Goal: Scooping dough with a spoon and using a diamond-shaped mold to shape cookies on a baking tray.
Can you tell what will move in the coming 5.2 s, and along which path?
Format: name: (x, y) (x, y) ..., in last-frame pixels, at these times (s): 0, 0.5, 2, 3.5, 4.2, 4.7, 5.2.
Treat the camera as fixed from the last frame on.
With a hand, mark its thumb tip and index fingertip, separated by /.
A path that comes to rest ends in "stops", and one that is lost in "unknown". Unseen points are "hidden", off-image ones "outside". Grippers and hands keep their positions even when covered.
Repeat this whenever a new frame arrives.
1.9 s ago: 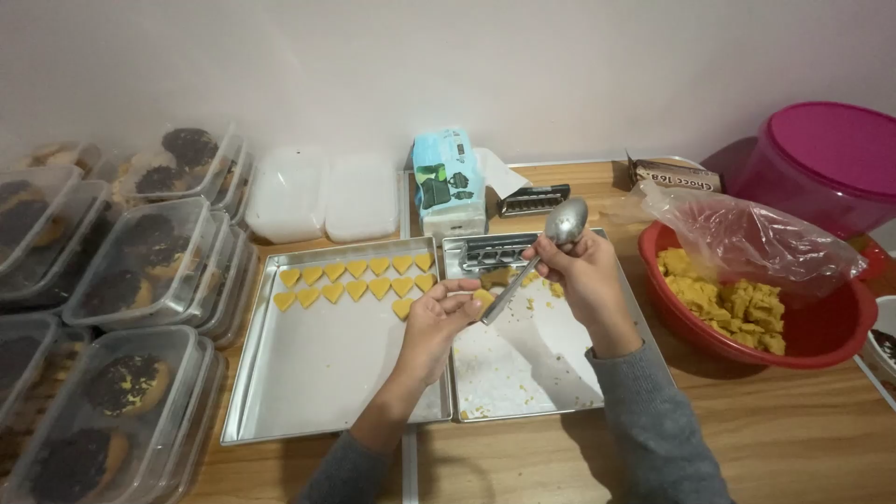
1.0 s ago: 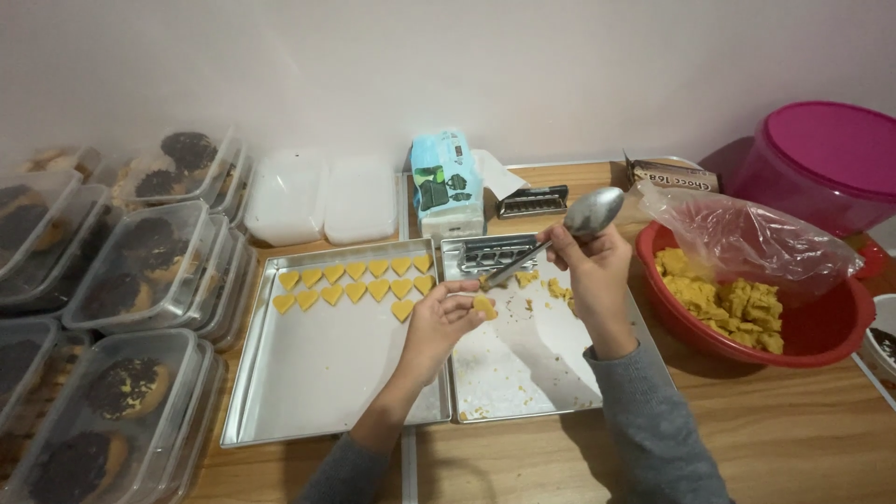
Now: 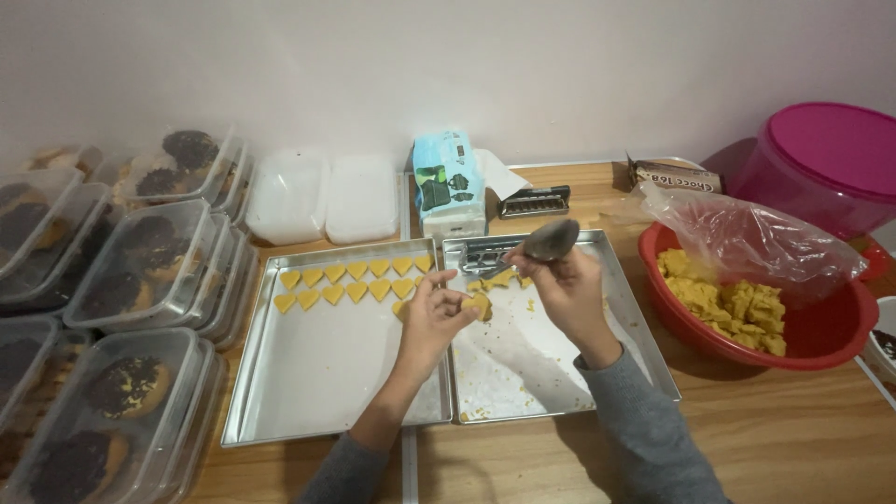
metal spoon: (532, 255) (513, 264) (509, 273) (543, 253) (530, 252) stops
heart-shaped dough cookie: (476, 302) (476, 305) (470, 299) (375, 309) stops
left hand: (479, 312)/(454, 274) (477, 314)/(452, 271) (464, 299)/(460, 284) (373, 312)/(366, 283) (368, 310)/(365, 294) (353, 295)/(362, 290) (380, 318)/(369, 294)
right hand: (511, 256)/(515, 254) (499, 272)/(500, 266) (500, 274)/(502, 280) (528, 248)/(539, 250) (514, 249)/(524, 248) stops

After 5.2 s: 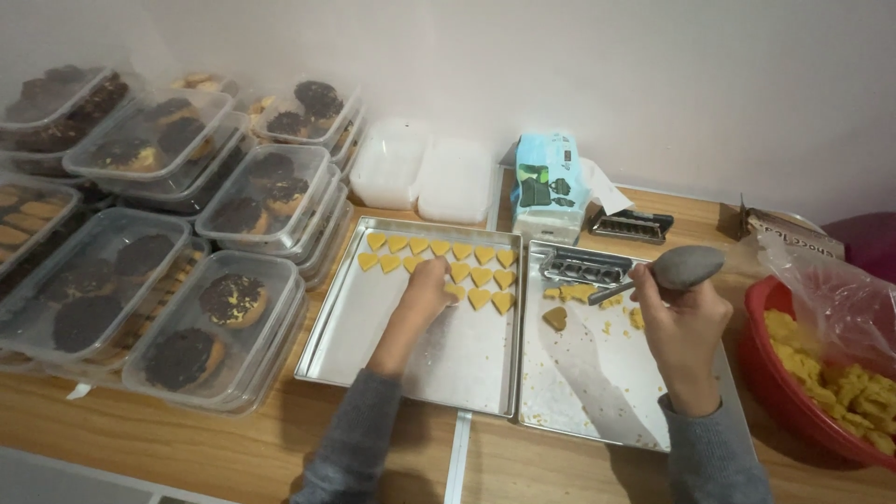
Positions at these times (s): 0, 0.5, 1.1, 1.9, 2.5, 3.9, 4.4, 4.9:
metal spoon: (652, 277) (653, 278) (660, 276) (663, 272) (644, 288) (634, 289) (642, 280) (642, 284)
left hand: (457, 301)/(450, 275) (455, 302)/(451, 281) (444, 273)/(454, 273) (483, 297)/(494, 292) (533, 340)/(536, 345) stops
right hand: (635, 269)/(646, 268) (635, 268)/(646, 270) (646, 267)/(657, 266) (650, 257)/(654, 270) (643, 278)/(651, 277) (632, 281)/(636, 280) (633, 269)/(639, 270) (640, 270)/(647, 271)

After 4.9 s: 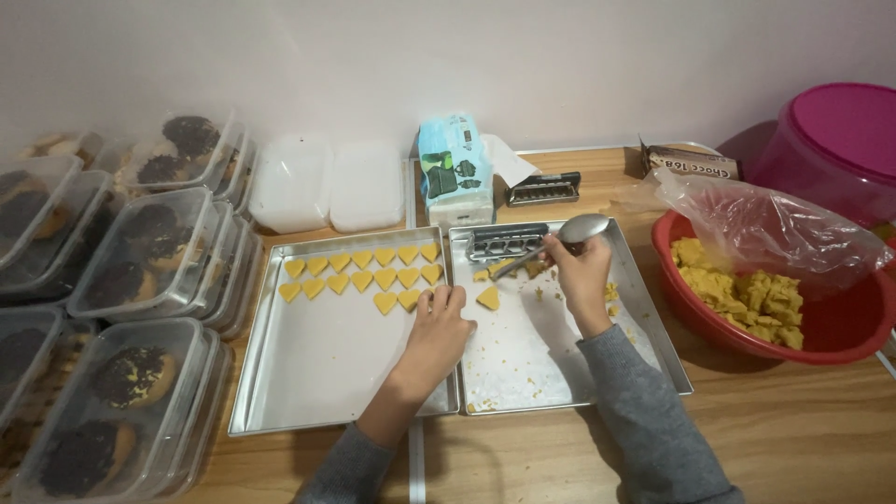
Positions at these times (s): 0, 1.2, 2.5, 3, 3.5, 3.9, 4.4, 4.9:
metal spoon: (550, 248) (555, 251) (554, 245) (549, 256) (544, 263) (541, 264) (538, 266) (530, 269)
right hand: (545, 236)/(553, 234) (554, 243)/(562, 236) (547, 235)/(554, 233) (547, 246)/(552, 243) (546, 257)/(549, 253) (542, 260)/(543, 256) (537, 263)/(541, 257) (528, 260)/(530, 259)

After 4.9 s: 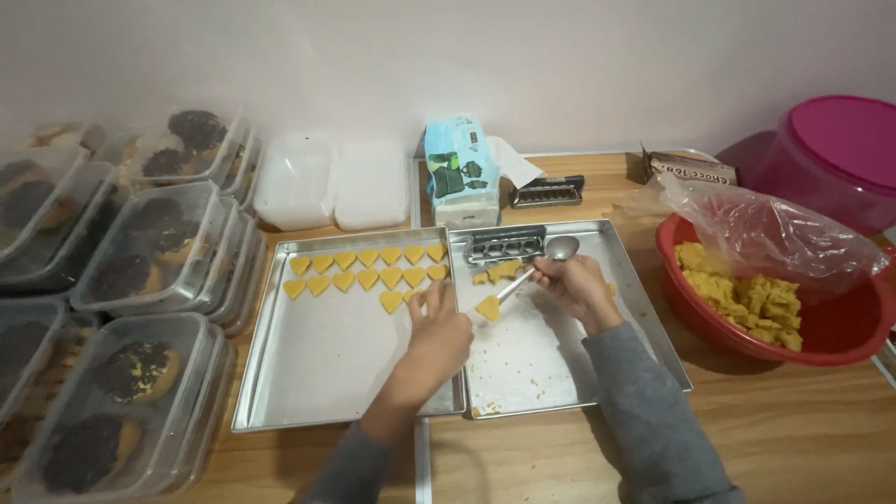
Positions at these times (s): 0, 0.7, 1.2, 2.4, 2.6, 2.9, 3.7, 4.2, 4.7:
metal spoon: (536, 269) (588, 230) (582, 244) (588, 241) (590, 240) stops
heart-shaped dough cookie: (489, 308) (494, 300) (493, 291) (505, 301) (504, 302) (504, 301) (502, 304) (508, 301) (511, 306)
left hand: (468, 338)/(464, 334) (501, 312)/(494, 289) (502, 305)/(498, 286) (510, 312)/(504, 292) (508, 312)/(504, 293) (506, 313)/(503, 293) (502, 309)/(502, 299) (512, 313)/(502, 295) (515, 315)/(503, 290)
right hand: (534, 260)/(536, 259) (588, 222)/(595, 220) (575, 231)/(579, 233) (578, 229)/(578, 235) (579, 231)/(581, 234) (579, 235)/(582, 236) (580, 233)/(579, 237) (574, 243)/(576, 245) (576, 244)/(577, 241)

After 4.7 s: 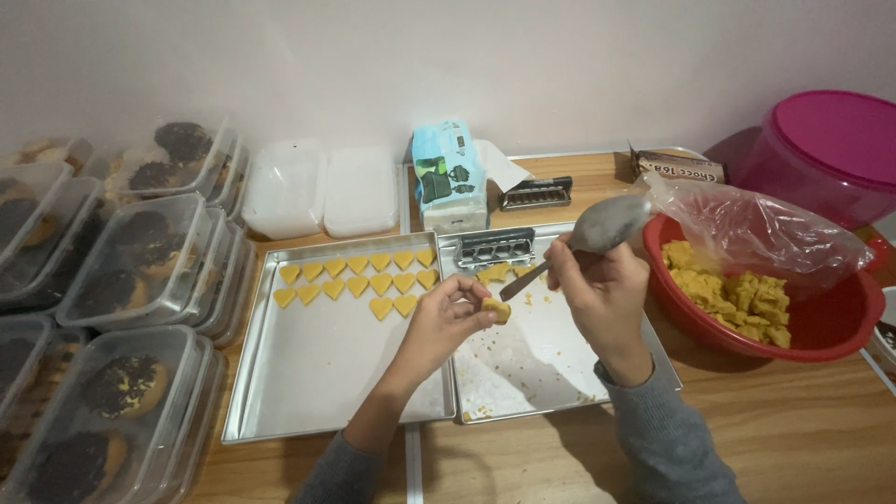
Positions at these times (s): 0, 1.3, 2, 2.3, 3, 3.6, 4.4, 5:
metal spoon: (574, 248) (571, 249) (572, 248) (571, 249) (579, 248) (560, 273) (531, 289) (525, 293)
heart-shaped dough cookie: (496, 309) (492, 304) (493, 303) (493, 304) (491, 300) (483, 294) (476, 290) (473, 287)
left hand: (500, 319)/(488, 294) (497, 312)/(492, 290) (497, 314)/(488, 292) (497, 312)/(487, 290) (495, 310)/(485, 290) (489, 304)/(477, 283) (485, 298)/(473, 282) (479, 295)/(468, 277)
right hand: (556, 247)/(557, 244) (555, 245)/(556, 243) (554, 246)/(553, 245) (555, 243)/(554, 243) (561, 247)/(564, 245) (536, 259)/(537, 264) (512, 281)/(504, 289) (501, 287)/(496, 295)

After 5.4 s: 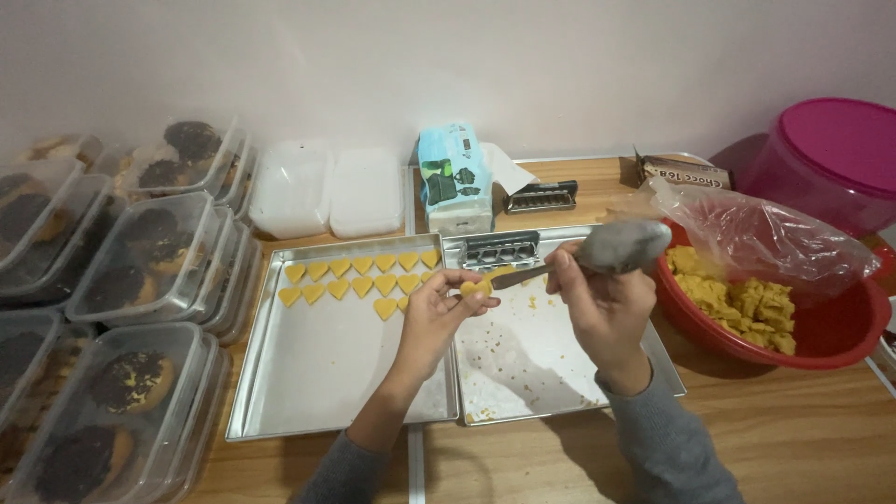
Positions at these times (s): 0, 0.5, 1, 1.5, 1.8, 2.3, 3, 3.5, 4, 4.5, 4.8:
metal spoon: (578, 258) (571, 246) (564, 272) (558, 273) (563, 270) (536, 288) (552, 280) (488, 301) (545, 263) (533, 292) (520, 292)
right hand: (560, 252)/(557, 257) (565, 234)/(563, 240) (540, 263)/(542, 269) (535, 265)/(531, 271) (545, 261)/(541, 266) (514, 284)/(515, 285) (532, 270)/(534, 270) (479, 317)/(477, 315) (537, 264)/(538, 267) (513, 267)/(509, 283) (483, 297)/(499, 287)

